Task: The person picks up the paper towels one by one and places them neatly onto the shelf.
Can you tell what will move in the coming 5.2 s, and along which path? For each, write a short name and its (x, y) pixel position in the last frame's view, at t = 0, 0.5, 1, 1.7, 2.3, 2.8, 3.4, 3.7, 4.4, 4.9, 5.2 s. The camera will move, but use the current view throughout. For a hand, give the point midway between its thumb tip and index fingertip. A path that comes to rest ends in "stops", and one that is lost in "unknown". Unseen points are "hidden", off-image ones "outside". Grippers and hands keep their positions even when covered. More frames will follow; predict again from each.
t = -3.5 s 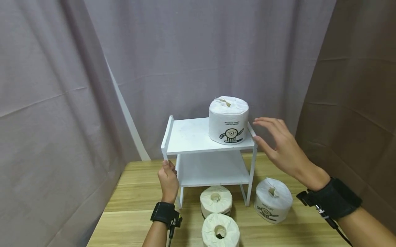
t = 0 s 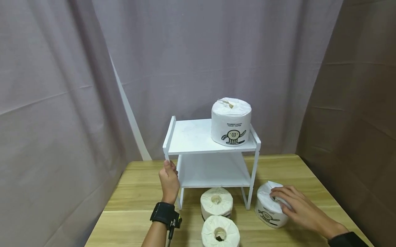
white wrapped paper roll with cartoon print: (273, 204) (273, 204) (272, 205) (272, 205) (273, 205) (274, 206) (272, 205) (271, 205) (267, 202) (258, 199) (254, 196)
right hand: (281, 199) (285, 205) (286, 205) (287, 205) (287, 206) (290, 209) (290, 208) (291, 208) (286, 207) (278, 201) (274, 200)

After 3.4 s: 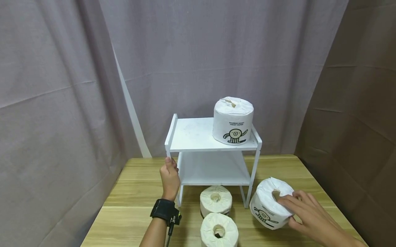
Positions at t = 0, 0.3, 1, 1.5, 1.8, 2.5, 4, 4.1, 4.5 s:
white wrapped paper roll with cartoon print: (272, 204) (271, 203) (267, 201) (259, 197) (255, 194) (248, 187) (232, 169) stops
right hand: (289, 207) (289, 207) (285, 206) (278, 200) (274, 199) (265, 191) (243, 169) (242, 168) (240, 165)

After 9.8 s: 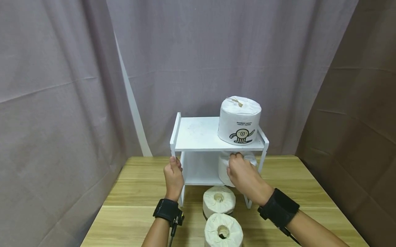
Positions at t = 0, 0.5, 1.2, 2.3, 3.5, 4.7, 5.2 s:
right hand: (238, 166) (236, 162) (249, 162) (246, 161) (242, 161) (235, 165) (235, 164)

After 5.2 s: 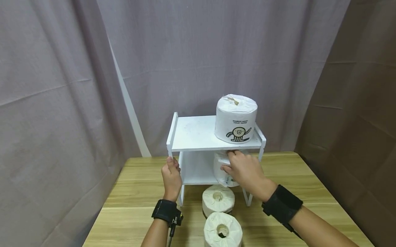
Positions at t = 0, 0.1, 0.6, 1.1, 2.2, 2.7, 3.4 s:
right hand: (233, 163) (232, 161) (239, 160) (248, 158) (244, 162) (239, 162) (236, 165)

